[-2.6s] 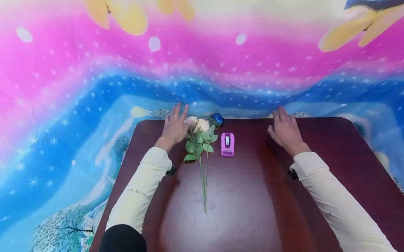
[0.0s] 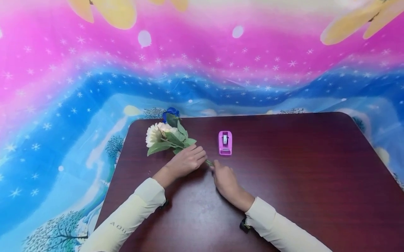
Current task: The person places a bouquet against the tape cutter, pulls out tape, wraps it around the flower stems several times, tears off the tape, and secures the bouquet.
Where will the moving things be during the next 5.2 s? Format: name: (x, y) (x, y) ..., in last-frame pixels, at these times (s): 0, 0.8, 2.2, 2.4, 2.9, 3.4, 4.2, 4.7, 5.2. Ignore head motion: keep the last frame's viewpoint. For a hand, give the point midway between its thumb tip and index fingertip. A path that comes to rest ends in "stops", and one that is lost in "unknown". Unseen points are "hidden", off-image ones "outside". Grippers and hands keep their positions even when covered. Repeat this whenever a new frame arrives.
bouquet of artificial flowers: (182, 143) (185, 154) (190, 155) (190, 154) (190, 154) (194, 151) stops
left hand: (206, 156) (206, 159) (211, 161) (211, 161) (211, 161) (216, 157) stops
right hand: (215, 168) (228, 161) (228, 152) (227, 152) (226, 148) (229, 144) (231, 144) (230, 154) (231, 159)

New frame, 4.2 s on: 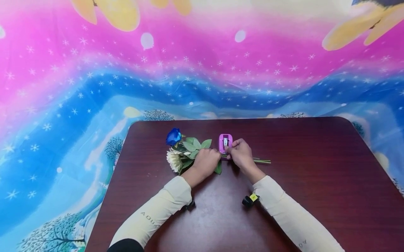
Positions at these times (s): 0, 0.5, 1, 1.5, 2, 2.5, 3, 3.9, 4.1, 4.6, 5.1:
right hand: (231, 147) (231, 157) (231, 162) (231, 161) (232, 163) (231, 159) (229, 159) (228, 157) (228, 156) (228, 157) (231, 161)

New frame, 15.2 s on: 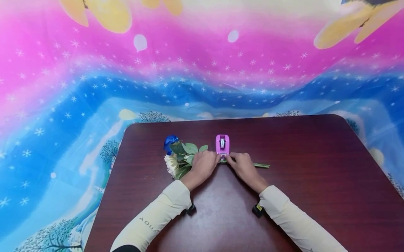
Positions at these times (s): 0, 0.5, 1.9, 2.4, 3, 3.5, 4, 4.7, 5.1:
bouquet of artificial flowers: (191, 155) (190, 155) (189, 154) (189, 153) (188, 156) (188, 155) (189, 156) (186, 162) (185, 157)

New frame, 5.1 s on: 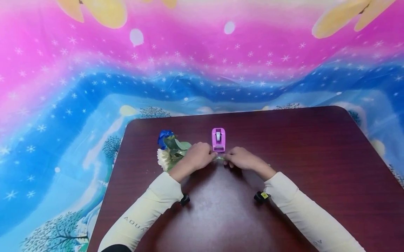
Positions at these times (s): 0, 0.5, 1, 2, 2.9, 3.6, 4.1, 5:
left hand: (215, 157) (211, 155) (213, 153) (216, 156) (215, 152) (214, 151) (216, 149) (218, 155)
right hand: (227, 161) (228, 155) (227, 153) (226, 156) (224, 152) (225, 148) (226, 151) (224, 154)

